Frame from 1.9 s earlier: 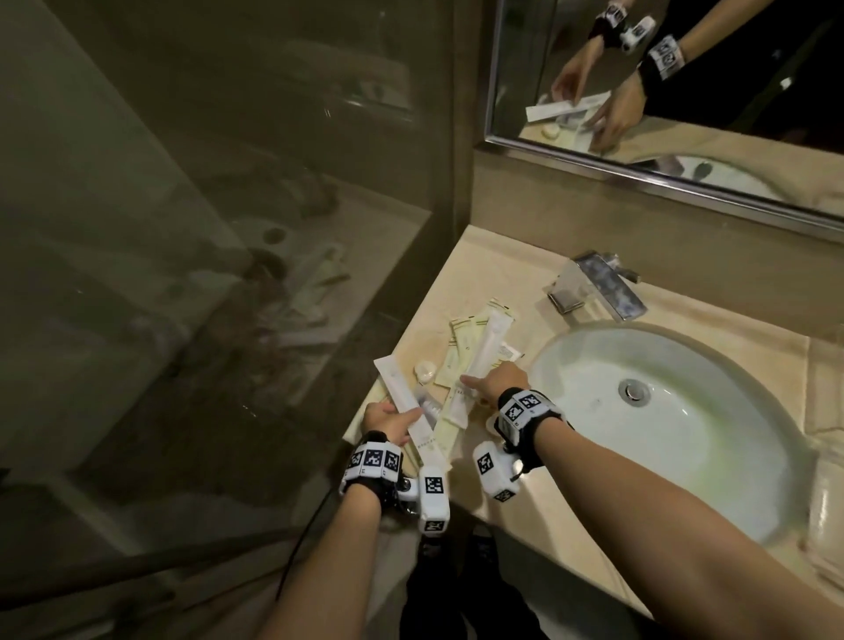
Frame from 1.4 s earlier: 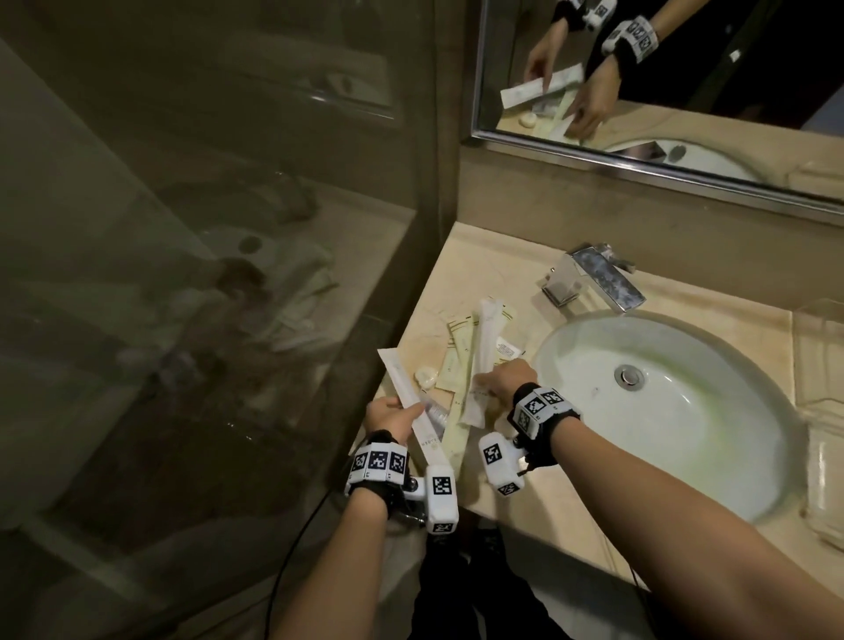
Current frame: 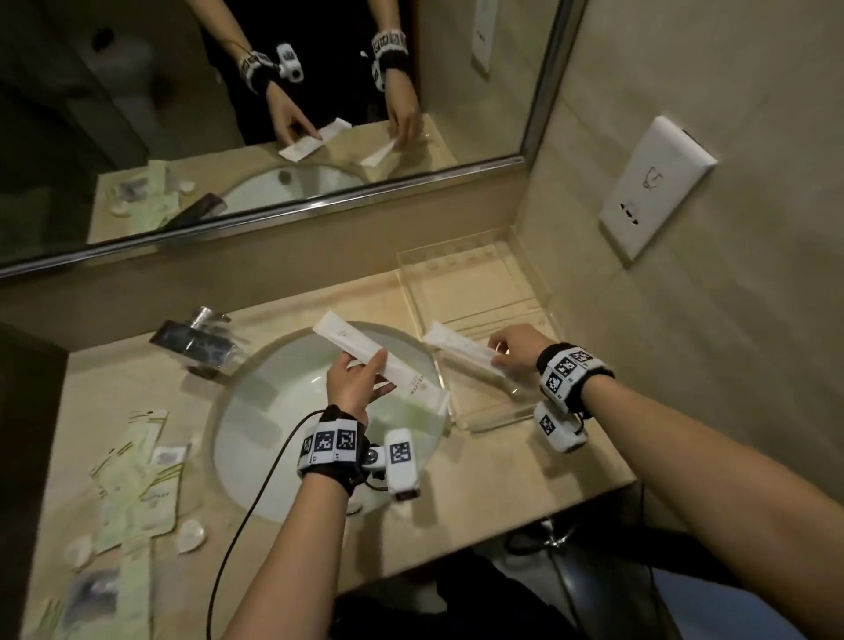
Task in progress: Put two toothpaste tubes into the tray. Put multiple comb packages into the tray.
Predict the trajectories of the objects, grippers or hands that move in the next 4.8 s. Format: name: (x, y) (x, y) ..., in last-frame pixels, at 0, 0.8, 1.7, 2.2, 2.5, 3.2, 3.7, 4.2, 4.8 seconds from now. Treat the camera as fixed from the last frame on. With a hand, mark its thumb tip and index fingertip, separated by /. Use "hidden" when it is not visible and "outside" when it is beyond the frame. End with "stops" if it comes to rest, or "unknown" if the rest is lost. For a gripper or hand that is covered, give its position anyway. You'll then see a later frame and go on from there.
long white toothpaste packet: (382, 363) (392, 377) (481, 367) (498, 397) (498, 398) (505, 394) stops
long white toothpaste packet: (471, 352) (496, 395) (501, 398) hidden hidden hidden hidden hidden hidden
left hand: (384, 354)/(375, 351) (398, 365)/(389, 363) (459, 363)/(443, 364) (459, 396)/(471, 393) (469, 395)/(474, 386) (463, 388)/(463, 381) (316, 447)/(319, 444) (131, 601)/(130, 600) (129, 565)/(89, 563)
right hand: (494, 360)/(491, 355) (514, 388)/(505, 375) (518, 364)/(514, 358) (537, 378)/(532, 374) (537, 378)/(536, 375) (526, 365)/(526, 361) (360, 377)/(359, 373) (179, 503)/(181, 499) (136, 465)/(157, 443)

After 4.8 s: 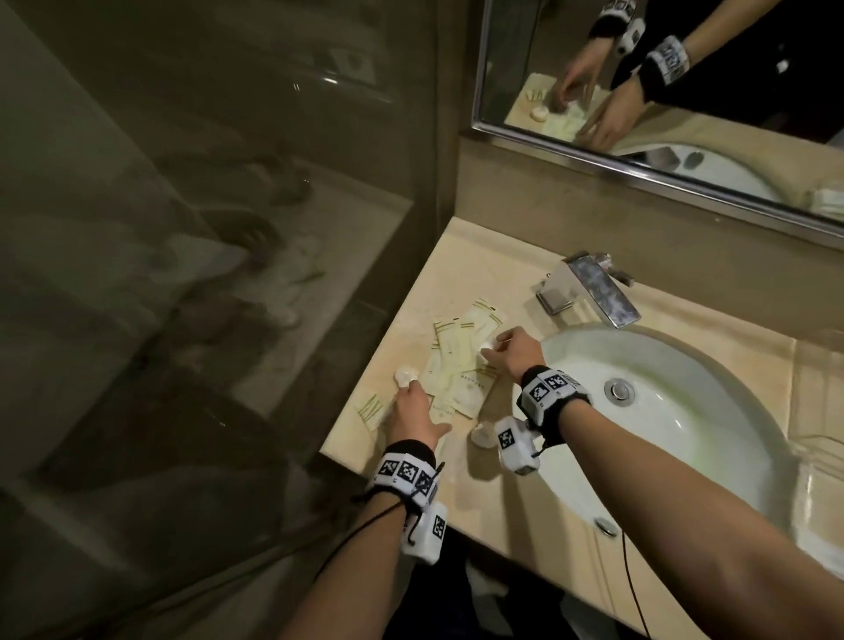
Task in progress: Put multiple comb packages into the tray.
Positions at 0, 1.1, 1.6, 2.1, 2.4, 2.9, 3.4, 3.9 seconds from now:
long pale yellow comb package: (382, 418) (363, 449) (355, 449) (347, 438) (404, 394) (641, 393) (818, 476) (820, 485)
long pale yellow comb package: (440, 409) (386, 433) (369, 416) (375, 413) (451, 384) (703, 411) outside outside
left hand: (451, 425)/(424, 398) (355, 440)/(345, 433) (345, 438)/(334, 436) (330, 422)/(334, 417) (396, 374)/(406, 366) (661, 397)/(672, 372) outside outside
right hand: (484, 351)/(500, 343) (387, 414)/(387, 402) (370, 415)/(376, 395) (363, 386)/(381, 376) (456, 337)/(469, 337) (789, 379)/(770, 393) outside outside

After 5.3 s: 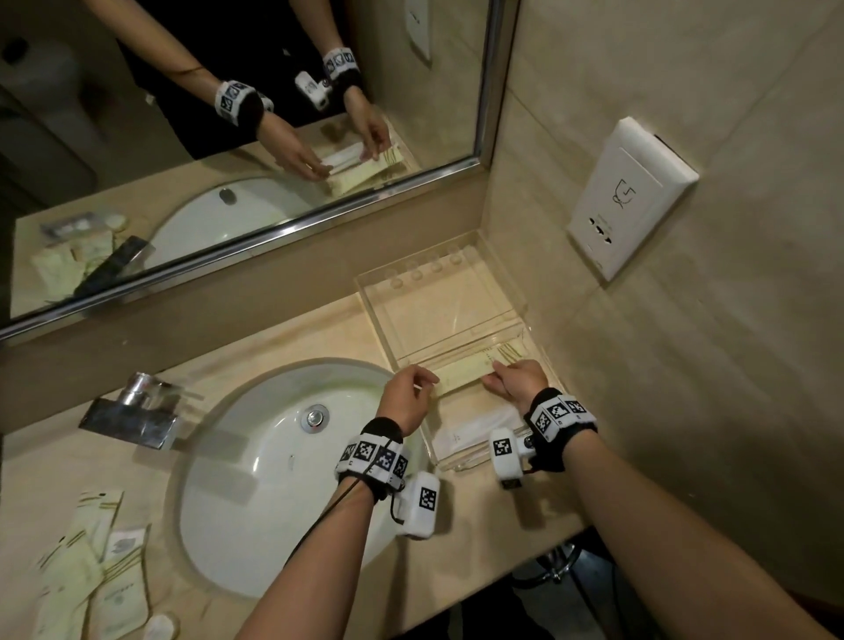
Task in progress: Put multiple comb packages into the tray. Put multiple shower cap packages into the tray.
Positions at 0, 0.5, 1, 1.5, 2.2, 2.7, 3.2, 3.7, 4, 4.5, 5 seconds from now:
pale yellow shower cap sachet: (123, 596) (123, 596) (123, 596) (123, 596) (123, 596) (123, 596) (119, 602) (132, 585) (135, 558) (248, 434) (461, 388)
pale yellow shower cap sachet: (59, 616) (59, 616) (59, 616) (59, 616) (59, 616) (59, 616) (67, 614) (29, 639) (9, 632) (157, 479) (372, 413)
left hand: (427, 384)/(435, 382) (443, 394)/(444, 389) (439, 385)/(439, 382) (385, 388)/(393, 390) (146, 627)/(150, 627) outside (53, 638)/(6, 635) outside outside (179, 478)/(178, 468) (380, 413)/(388, 403)

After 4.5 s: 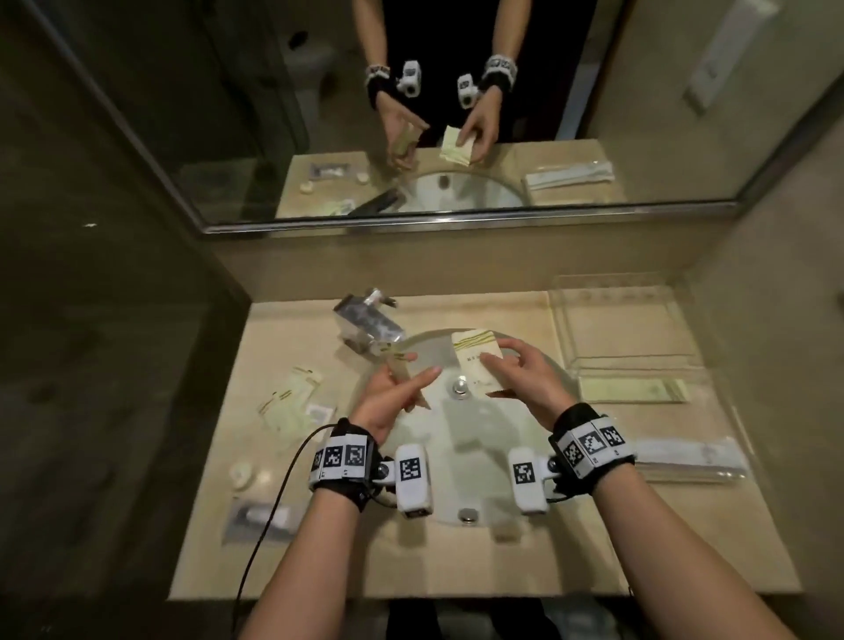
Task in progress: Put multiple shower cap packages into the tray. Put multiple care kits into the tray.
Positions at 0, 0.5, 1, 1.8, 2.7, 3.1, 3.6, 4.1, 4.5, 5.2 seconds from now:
pale yellow shower cap sachet: (479, 362) (651, 404) (634, 418) (621, 422) hidden hidden hidden hidden hidden hidden
pale yellow shower cap sachet: (397, 368) (560, 393) (566, 405) (574, 393) (630, 423) (624, 424) (622, 423) stops
left hand: (436, 370)/(422, 365) (582, 392)/(584, 389) (587, 408)/(593, 405) (585, 396)/(575, 384) (607, 414)/(619, 414) (610, 426)/(620, 424) (603, 428)/(614, 426) (526, 403)/(540, 405) (383, 462)/(394, 459) (244, 529)/(237, 521)
right hand: (484, 359)/(486, 347) (659, 409)/(661, 398) (656, 414)/(665, 403) (630, 415)/(663, 409) (646, 420)/(654, 414) (640, 419)/(660, 420) (643, 419)/(657, 417) (607, 376)/(608, 376) (456, 405)/(457, 404) (309, 467)/(315, 461)

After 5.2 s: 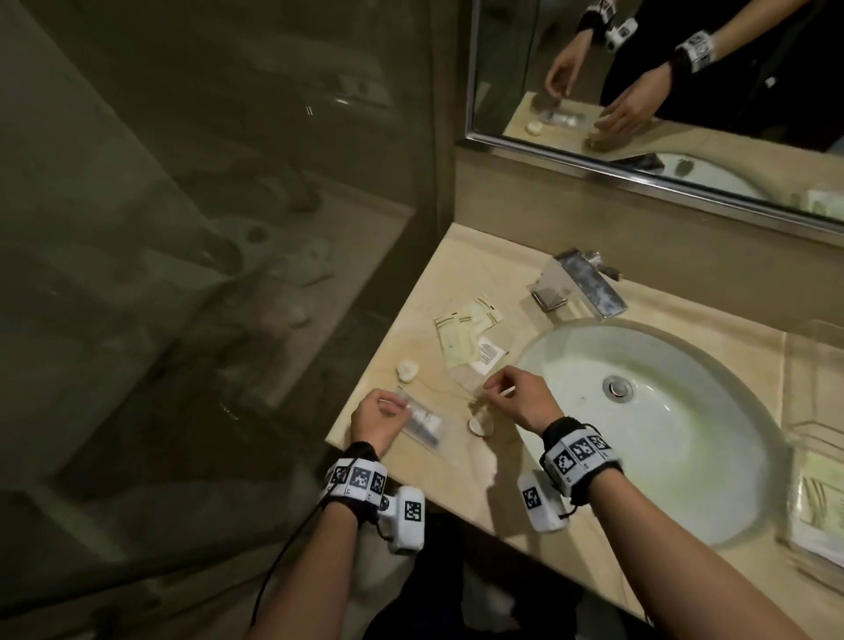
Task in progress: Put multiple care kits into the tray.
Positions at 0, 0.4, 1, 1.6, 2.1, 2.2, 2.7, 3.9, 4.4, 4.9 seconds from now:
pale yellow care kit sachet: (456, 339) (454, 332) (488, 333) (521, 333) (586, 299) (614, 299) outside (833, 482) (827, 483) hidden
pale yellow care kit sachet: (480, 317) (480, 317) (480, 317) (473, 311) (502, 284) (521, 281) (732, 385) (750, 436) (760, 441) (843, 467)
left hand: (410, 418)/(405, 408) (436, 350)/(428, 337) (455, 323)/(449, 307) (467, 312)/(453, 306) (509, 290)/(510, 278) (546, 281)/(543, 273) (747, 376)/(762, 346) (795, 421)/(781, 414) (814, 427)/(794, 418) outside
right hand: (484, 394)/(489, 391) (451, 341)/(480, 329) (490, 326)/(500, 326) (524, 328)/(532, 329) (605, 302)/(591, 291) (658, 308)/(631, 295) outside outside outside outside

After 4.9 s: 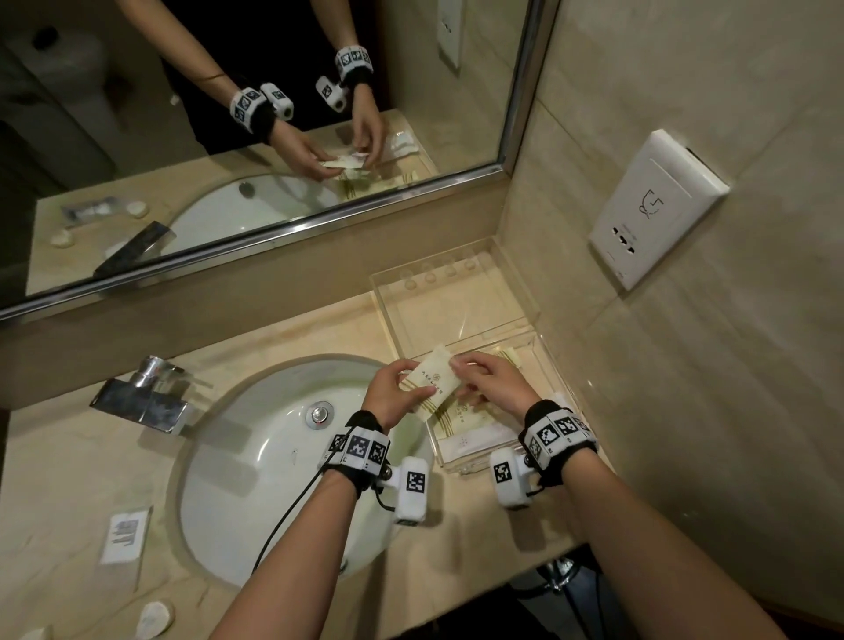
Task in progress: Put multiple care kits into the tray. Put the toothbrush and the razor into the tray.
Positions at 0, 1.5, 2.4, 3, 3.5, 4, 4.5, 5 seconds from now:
razor in translucent wrapper: outside outside outside outside outside (80, 541) (336, 410) (446, 384)
clear packet with white label: (124, 541) (124, 541) (124, 541) (124, 544) (128, 528) (224, 449) (424, 398) (507, 411)
left hand: (435, 392)/(426, 374) (410, 398)/(418, 394) outside outside outside (36, 556)/(36, 535) (318, 420)/(312, 416) (442, 400)/(426, 382)
right hand: (452, 361)/(452, 364) (465, 361)/(476, 360) (118, 567)/(123, 554) (107, 580)/(122, 512) (107, 545)/(130, 522) (221, 464)/(200, 430) (434, 390)/(426, 385) (520, 399)/(512, 395)

